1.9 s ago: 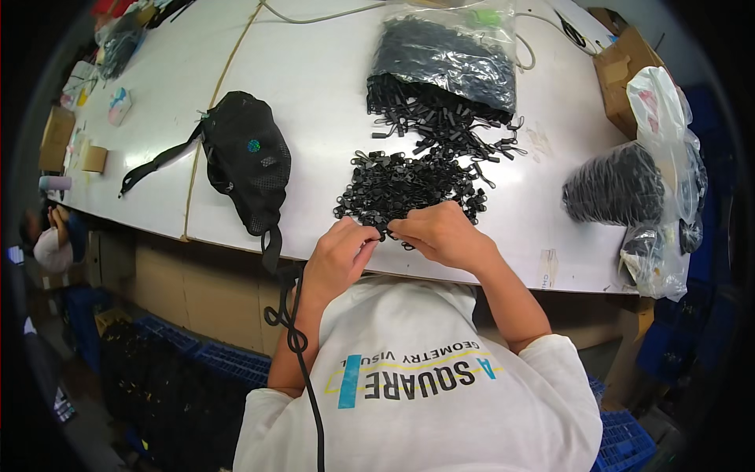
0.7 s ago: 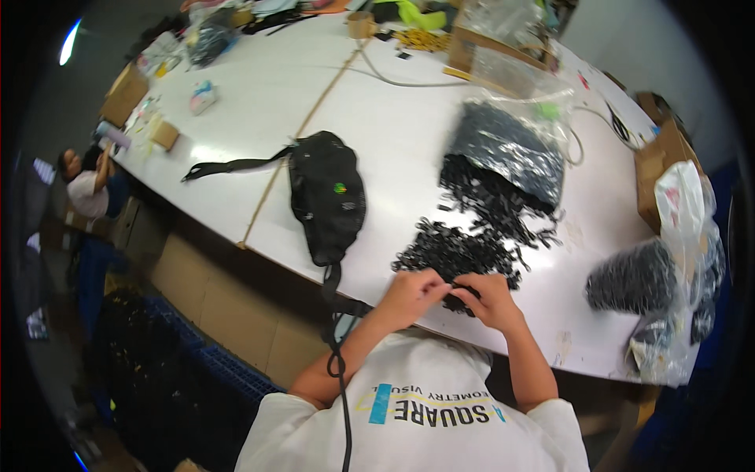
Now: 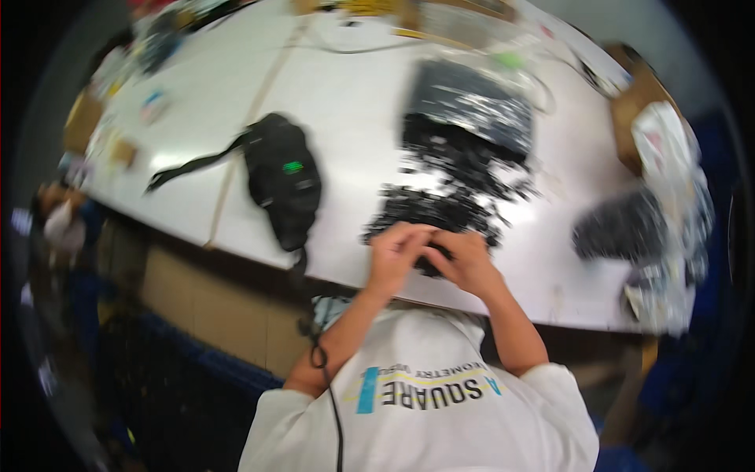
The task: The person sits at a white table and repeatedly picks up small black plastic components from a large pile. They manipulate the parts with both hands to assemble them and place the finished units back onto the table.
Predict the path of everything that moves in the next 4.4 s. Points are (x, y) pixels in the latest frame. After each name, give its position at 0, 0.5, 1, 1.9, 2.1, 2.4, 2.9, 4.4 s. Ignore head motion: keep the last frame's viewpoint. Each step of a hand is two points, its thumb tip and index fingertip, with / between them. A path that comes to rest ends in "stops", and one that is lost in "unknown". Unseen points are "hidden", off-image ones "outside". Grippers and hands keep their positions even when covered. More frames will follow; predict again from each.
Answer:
black corded zipper pull: (439, 253) (431, 251) (430, 248) (422, 245) (430, 255) (429, 253) (435, 253) (572, 211)
left hand: (424, 233)/(431, 230) (413, 230)/(415, 228) (418, 230)/(417, 224) (409, 239)/(414, 232) (421, 256)/(422, 250) (427, 252)/(420, 248) (430, 244)/(421, 247) (364, 247)/(352, 231)
right hand: (424, 254)/(429, 246) (422, 253)/(424, 245) (423, 248)/(429, 241) (422, 250)/(433, 249) (423, 261)/(434, 255) (422, 258)/(432, 256) (430, 257)/(442, 257) (479, 230)/(475, 236)

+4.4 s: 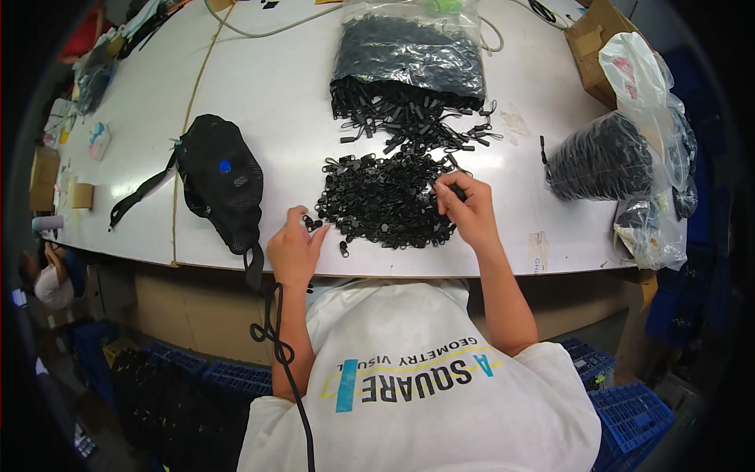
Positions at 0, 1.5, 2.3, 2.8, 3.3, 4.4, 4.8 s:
black corded zipper pull: (452, 191) (382, 262) (371, 283) (380, 279) (403, 277) (455, 238) (501, 200)
left hand: (322, 228)/(306, 215) (372, 258)/(375, 251) (377, 269)/(382, 263) (381, 263)/(382, 257) (376, 243)/(377, 250) (394, 241)/(404, 231) (412, 245)/(410, 237)
right hand: (438, 187)/(435, 194) (398, 259)/(395, 257) (395, 270)/(395, 270) (391, 271)/(394, 271) (391, 270)/(406, 268) (404, 243)/(412, 245) (403, 244)/(419, 243)

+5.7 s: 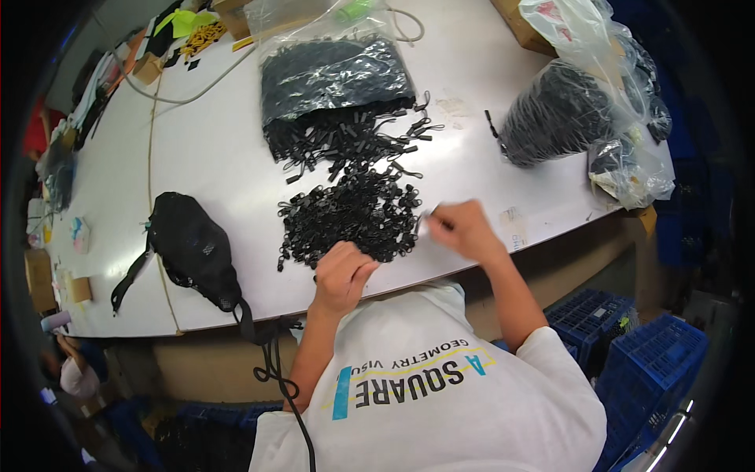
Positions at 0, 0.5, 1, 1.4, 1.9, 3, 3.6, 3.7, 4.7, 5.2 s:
black corded zipper pull: (434, 221) (503, 67) stops
black corded zipper pull: hidden hidden hidden hidden (374, 211) (384, 215) (377, 220) (371, 218) (337, 246) (332, 243)
left hand: (374, 258)/(364, 263) (339, 283)/(320, 283) (323, 275)/(312, 270) (314, 278)/(306, 276) (339, 241)/(334, 241) (330, 230)/(328, 231) (330, 231)/(327, 230) (330, 231)/(327, 230) (336, 235)/(331, 239) (326, 230)/(331, 240)
right hand: (425, 220)/(439, 224) (451, 177)/(442, 179) (428, 169)/(418, 165) (406, 175)/(397, 175) (368, 213)/(370, 217) (382, 216)/(403, 223) (370, 222)/(379, 221) (371, 216)/(376, 216) (353, 244)/(349, 239) (342, 243)/(352, 239)

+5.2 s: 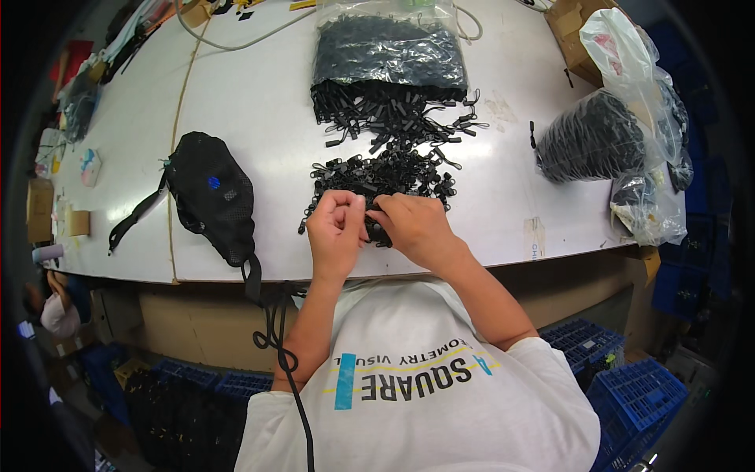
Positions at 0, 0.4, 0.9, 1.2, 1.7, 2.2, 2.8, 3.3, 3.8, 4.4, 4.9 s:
black corded zipper pull: (370, 210) (373, 227) (385, 221) (380, 222) (380, 235) (391, 241) (429, 235) (527, 134) stops
black corded zipper pull: hidden hidden hidden hidden hidden hidden hidden hidden (464, 174) (391, 220) (377, 224)
small black zipper slider: (302, 228) (302, 228) (302, 228) (302, 228) (302, 228) (302, 228) (302, 228) (306, 225) (326, 226) (363, 221) hidden
left hand: (360, 199)/(362, 211) (353, 202)/(357, 212) (372, 217)/(377, 206) (365, 226)/(376, 209) (377, 238)/(374, 230) (377, 228)/(371, 227) (367, 239)/(358, 236) (310, 228)/(299, 224) (328, 227)/(321, 232) (362, 220)/(357, 216) (360, 213)/(353, 219)
right hand: (373, 215)/(385, 213) (375, 236)/(382, 227) (377, 229)/(383, 220) (381, 232)/(389, 228) (383, 244)/(392, 239) (379, 252)/(391, 254) (425, 240)/(441, 243) (501, 165)/(496, 162) (461, 171)/(449, 169) (388, 223)/(393, 225) (376, 226)/(388, 223)

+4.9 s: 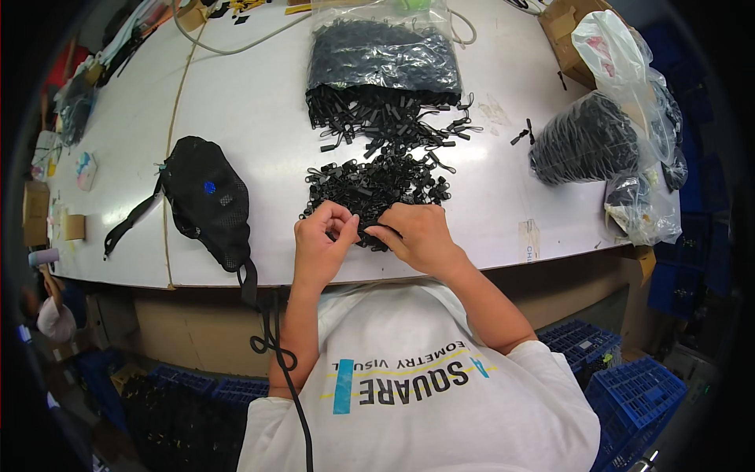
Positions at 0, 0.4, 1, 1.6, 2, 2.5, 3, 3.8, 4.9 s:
black corded zipper pull: (373, 228) (366, 223) (376, 234) (372, 238) (372, 238) (377, 237) (372, 245) (384, 235) (380, 245)
left hand: (355, 217)/(349, 223) (362, 218)/(355, 224) (371, 232)/(365, 240) (374, 236)/(370, 244) (375, 229)/(370, 239) (378, 232)/(372, 239) (372, 223)/(375, 238) (377, 216)/(382, 207) (380, 251)/(372, 247)
right hand: (372, 230)/(384, 227) (374, 231)/(376, 217) (391, 248)/(390, 245) (380, 246)/(384, 244) (381, 240)/(381, 233) (378, 247)/(387, 243) (378, 249)/(391, 246) (383, 238)/(395, 238) (375, 253)/(388, 249)

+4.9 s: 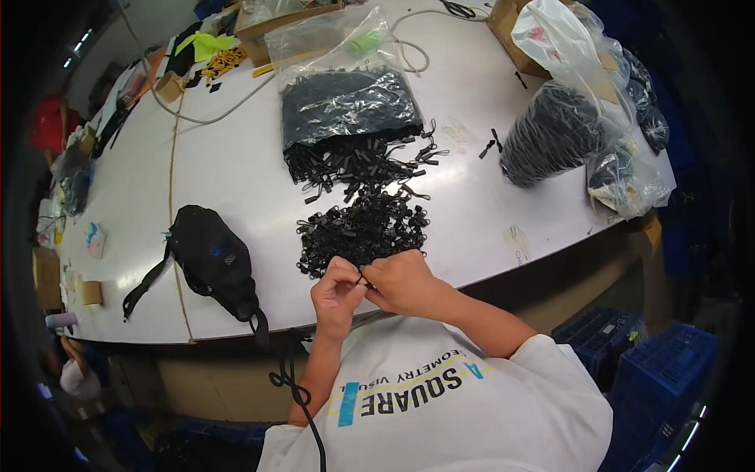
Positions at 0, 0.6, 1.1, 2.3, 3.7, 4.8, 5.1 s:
black corded zipper pull: (363, 280) (371, 277) (428, 236) (488, 149) stops
left hand: (369, 284)/(361, 282) (370, 274)/(363, 274) (349, 275)/(345, 280) (348, 232)/(354, 239) (363, 237)/(362, 234) (304, 275)/(299, 265) (305, 277)/(299, 270)
right hand: (367, 287)/(378, 281) (375, 283)/(388, 281) (421, 239)/(433, 242) (383, 221)/(368, 201) (364, 219)/(361, 228) (396, 244)/(398, 248) (388, 251)/(391, 252)

